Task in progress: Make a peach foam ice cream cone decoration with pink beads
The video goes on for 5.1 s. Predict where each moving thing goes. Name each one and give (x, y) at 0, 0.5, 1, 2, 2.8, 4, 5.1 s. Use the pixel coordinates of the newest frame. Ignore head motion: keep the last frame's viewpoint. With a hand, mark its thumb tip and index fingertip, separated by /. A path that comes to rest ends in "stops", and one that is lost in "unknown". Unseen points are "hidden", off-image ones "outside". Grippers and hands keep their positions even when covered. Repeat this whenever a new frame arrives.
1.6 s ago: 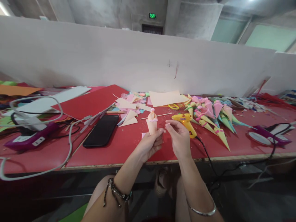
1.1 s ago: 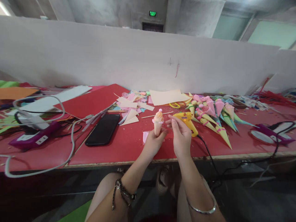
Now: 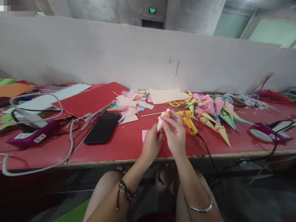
peach foam ice cream cone: (163, 120) (164, 120) (158, 122) (154, 121) (157, 122) (159, 122) (157, 127)
left hand: (163, 132)/(167, 129) (165, 130)/(166, 130) (163, 131)/(163, 131) (166, 126)/(162, 127) (167, 129)/(164, 129) (168, 131)/(167, 126) (163, 129)/(163, 131)
right hand: (165, 122)/(160, 118) (166, 121)/(174, 108) (156, 128)/(162, 111) (172, 119)/(168, 125) (161, 124)/(155, 120) (160, 124)/(160, 116) (150, 133)/(153, 120)

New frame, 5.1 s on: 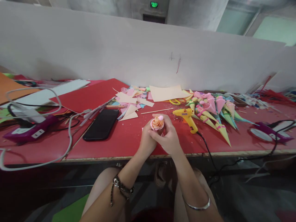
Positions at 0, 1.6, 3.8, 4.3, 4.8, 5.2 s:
peach foam ice cream cone: (157, 124) (157, 129) (159, 135) (157, 128) (156, 124) (165, 119)
left hand: (163, 127)/(163, 128) (161, 127)/(162, 128) (160, 134)/(160, 135) (159, 130)/(156, 129) (160, 126)/(158, 129) (164, 126)/(166, 121)
right hand: (150, 131)/(153, 117) (149, 133)/(150, 120) (149, 135)/(150, 130) (150, 129)/(151, 119) (150, 126)/(149, 119) (157, 120)/(158, 115)

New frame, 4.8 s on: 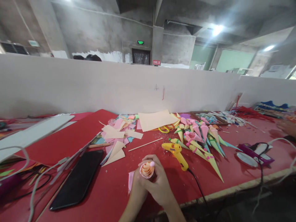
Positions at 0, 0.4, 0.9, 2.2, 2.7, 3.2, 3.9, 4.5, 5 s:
peach foam ice cream cone: (147, 170) (156, 163) (151, 162) (205, 126) (202, 120) hidden hidden hidden hidden
left hand: (151, 170)/(150, 174) (156, 171)/(158, 162) (156, 170)/(156, 158) (161, 173)/(160, 181) (162, 175)/(162, 183) (164, 179)/(165, 186) (164, 185)/(166, 184) (165, 185)/(166, 183) (166, 185)/(166, 183)
right hand: (141, 177)/(139, 169) (147, 167)/(148, 160) (146, 170)/(144, 163) (204, 135)/(206, 140) (204, 124)/(205, 123) unknown

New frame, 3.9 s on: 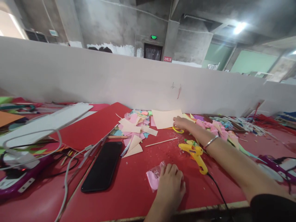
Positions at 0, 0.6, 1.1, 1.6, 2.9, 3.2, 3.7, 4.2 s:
peach foam sheet: hidden hidden hidden hidden hidden hidden (164, 113) (153, 135)
peach foam sheet: (167, 118) (167, 118) (167, 118) (169, 118) hidden (171, 118) (165, 112) (154, 137)
left hand: (181, 182)/(182, 181) (182, 182)/(182, 180) (183, 183)/(183, 181) (185, 184)/(184, 181) (187, 181)/(186, 176) (185, 184)/(184, 179) (184, 182)/(184, 180) (155, 160)/(155, 162)
right hand: (173, 128)/(173, 125) (175, 129)/(174, 126) (174, 126)/(173, 123) (159, 123)/(159, 120) unknown

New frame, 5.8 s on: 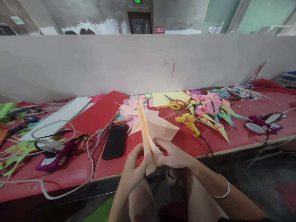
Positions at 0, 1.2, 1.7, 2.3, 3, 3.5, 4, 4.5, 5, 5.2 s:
peach foam sheet: (156, 128) (135, 142) (130, 143) (140, 142) (149, 153) (149, 146) (161, 138) (156, 125) (153, 121) (155, 126)
peach foam sheet: (147, 133) hidden (165, 97) stops
left hand: (152, 153)/(152, 152) (123, 167)/(117, 172) (110, 167)/(111, 175) (114, 170)/(115, 167) unknown

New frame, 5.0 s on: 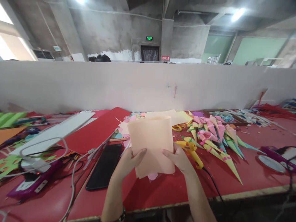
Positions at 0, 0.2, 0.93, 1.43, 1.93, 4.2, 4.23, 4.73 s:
peach foam sheet: (152, 146) (155, 151) (158, 161) (160, 162) (161, 166) (160, 181) (159, 181) (154, 182)
left hand: (149, 150)/(148, 155) (149, 153)/(151, 151) (152, 162)/(153, 161) (153, 161)/(155, 158) (154, 164)/(155, 162) unknown
right hand: (162, 151)/(161, 144) (163, 151)/(161, 148) (166, 161)/(164, 157) (168, 162)/(165, 156) (174, 158)/(168, 155) (174, 156)/(169, 158) (173, 158)/(168, 160) (168, 165)/(165, 169)

